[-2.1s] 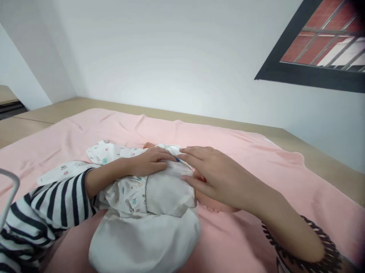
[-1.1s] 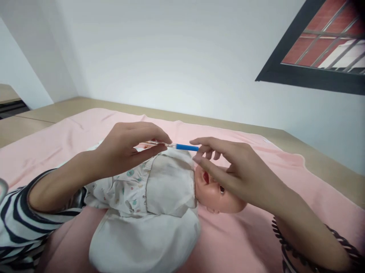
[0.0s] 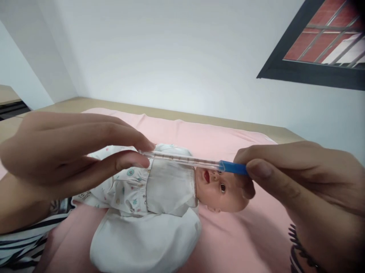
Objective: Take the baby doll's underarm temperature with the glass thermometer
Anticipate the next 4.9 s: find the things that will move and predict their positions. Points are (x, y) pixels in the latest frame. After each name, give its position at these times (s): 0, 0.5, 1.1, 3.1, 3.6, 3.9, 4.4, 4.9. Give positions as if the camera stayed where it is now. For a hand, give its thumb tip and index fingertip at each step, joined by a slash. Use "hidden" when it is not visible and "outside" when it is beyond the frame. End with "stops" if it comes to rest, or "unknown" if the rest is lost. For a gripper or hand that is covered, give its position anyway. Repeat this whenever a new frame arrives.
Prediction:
glass thermometer with blue end: (193, 162) (198, 136) (210, 156) stops
white patterned baby onesie: (140, 191) (140, 191) (142, 190) (141, 186) (142, 184) (145, 184) (149, 190) (149, 191)
left hand: (138, 154)/(145, 148) (149, 138)/(152, 131) (156, 156)/(155, 156) unknown
right hand: (239, 158)/(248, 198) (221, 141)/(221, 141) (214, 154)/(214, 154) (165, 234)/(171, 231) (187, 203)/(176, 204) (195, 200)/(183, 204) (190, 168)/(191, 177) (191, 173)/(191, 180)

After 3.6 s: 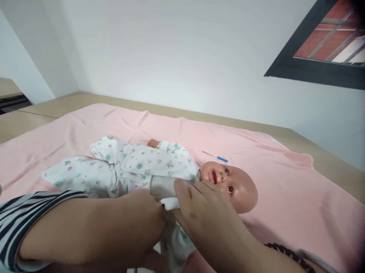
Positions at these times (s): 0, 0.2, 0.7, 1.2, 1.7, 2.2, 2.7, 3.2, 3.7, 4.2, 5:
white patterned baby onesie: (145, 182) (148, 182) (153, 189) (153, 190) stops
right hand: (192, 204)/(182, 204) (201, 202)/(189, 205) (197, 168)/(197, 177) (197, 173)/(197, 180) (198, 175)/(201, 184) (199, 175)/(199, 186) (192, 172)/(199, 183) (188, 175)/(194, 181) (195, 171)/(195, 176) (197, 174)/(209, 182) (180, 176)/(189, 186)

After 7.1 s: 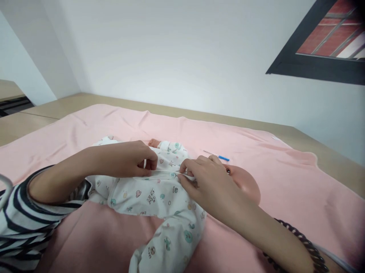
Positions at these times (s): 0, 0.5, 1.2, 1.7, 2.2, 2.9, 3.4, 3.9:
left hand: (151, 171)/(149, 176) (147, 173)/(142, 177) (147, 176)/(148, 172) (147, 175)/(148, 173) (145, 176)/(142, 173) (146, 173)/(146, 170) (145, 174)/(142, 168) (150, 169)/(139, 167)

